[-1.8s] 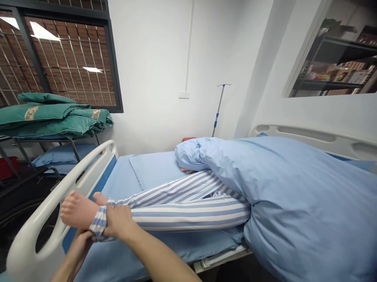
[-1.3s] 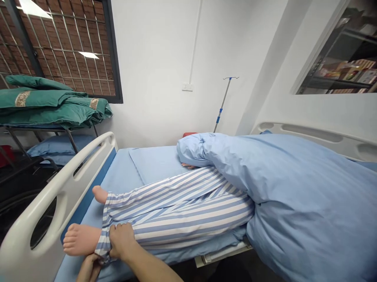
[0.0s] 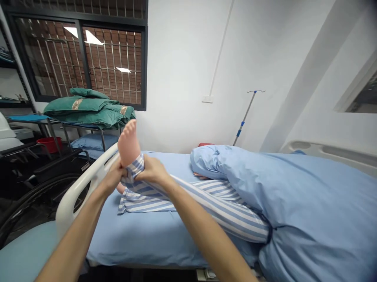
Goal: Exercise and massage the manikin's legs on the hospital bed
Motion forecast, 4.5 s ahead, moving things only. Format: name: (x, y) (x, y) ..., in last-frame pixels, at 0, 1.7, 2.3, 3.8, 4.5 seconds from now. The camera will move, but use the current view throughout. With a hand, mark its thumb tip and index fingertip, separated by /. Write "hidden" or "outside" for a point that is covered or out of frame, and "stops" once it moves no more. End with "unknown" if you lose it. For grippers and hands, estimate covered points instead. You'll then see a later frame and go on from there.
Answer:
manikin leg in striped pajamas: (194, 200) (185, 230) (186, 230) stops
right hand: (134, 178)/(139, 162) (146, 224)/(147, 209) (155, 221)/(160, 216) (154, 222)/(160, 216) (164, 206)/(164, 207)

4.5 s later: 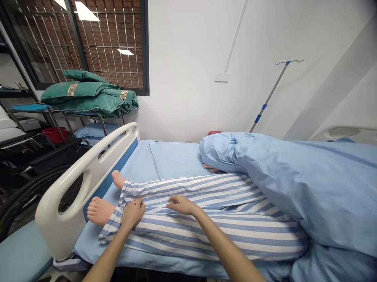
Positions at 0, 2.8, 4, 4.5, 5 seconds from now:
manikin leg in striped pajamas: (186, 190) (208, 154) (197, 167) (200, 162) (213, 151)
left hand: (142, 203)/(142, 206) (175, 185)/(174, 177) (150, 166)/(153, 158) (157, 176)/(157, 168) (180, 183)/(177, 174)
right hand: (168, 207)/(168, 206) (202, 175)/(201, 168) (198, 182)/(195, 179) (198, 179)/(196, 177) (199, 177)/(200, 170)

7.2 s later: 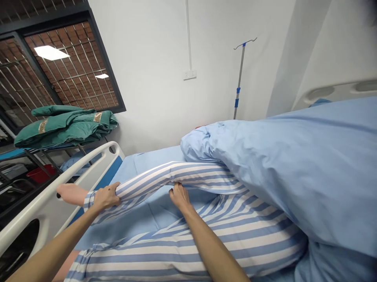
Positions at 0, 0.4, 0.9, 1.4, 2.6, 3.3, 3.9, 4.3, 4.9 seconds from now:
manikin leg in striped pajamas: (169, 172) (176, 160) (179, 155) (169, 166) (162, 193) (161, 196) (159, 199) (155, 205) (155, 205)
left hand: (117, 200)/(120, 187) (142, 201)/(141, 191) (152, 196)/(150, 188) (126, 196)/(128, 185) (117, 205)/(121, 196) (118, 210)/(123, 200) (123, 219)/(126, 201) (107, 281)/(119, 249) (99, 273)/(112, 251)
right hand: (173, 189)/(174, 185) (175, 187)/(178, 173) (177, 189)/(178, 175) (175, 189)/(177, 175) (173, 207)/(174, 207) (172, 214)/(174, 217) (173, 216)/(174, 218) (171, 221)/(170, 219) outside

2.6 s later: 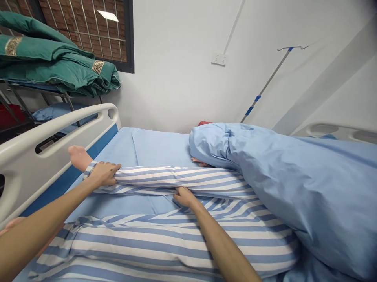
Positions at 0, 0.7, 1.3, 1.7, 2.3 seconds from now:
manikin leg in striped pajamas: (171, 179) (170, 183) (167, 185) (163, 190) (163, 190)
left hand: (114, 179)/(119, 170) (113, 185)/(120, 175) (120, 196)/(125, 177) (97, 262)/(113, 228) (88, 253)/(105, 229)
right hand: (176, 195)/(175, 194) (174, 202)/(174, 204) (174, 203)/(174, 205) (176, 210)/(173, 207) outside

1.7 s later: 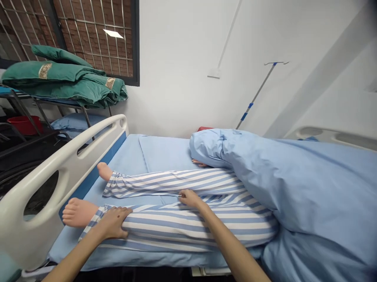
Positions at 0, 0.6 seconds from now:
left hand: (125, 233)/(133, 212) (119, 226)/(128, 211)
right hand: (181, 199)/(179, 198) outside

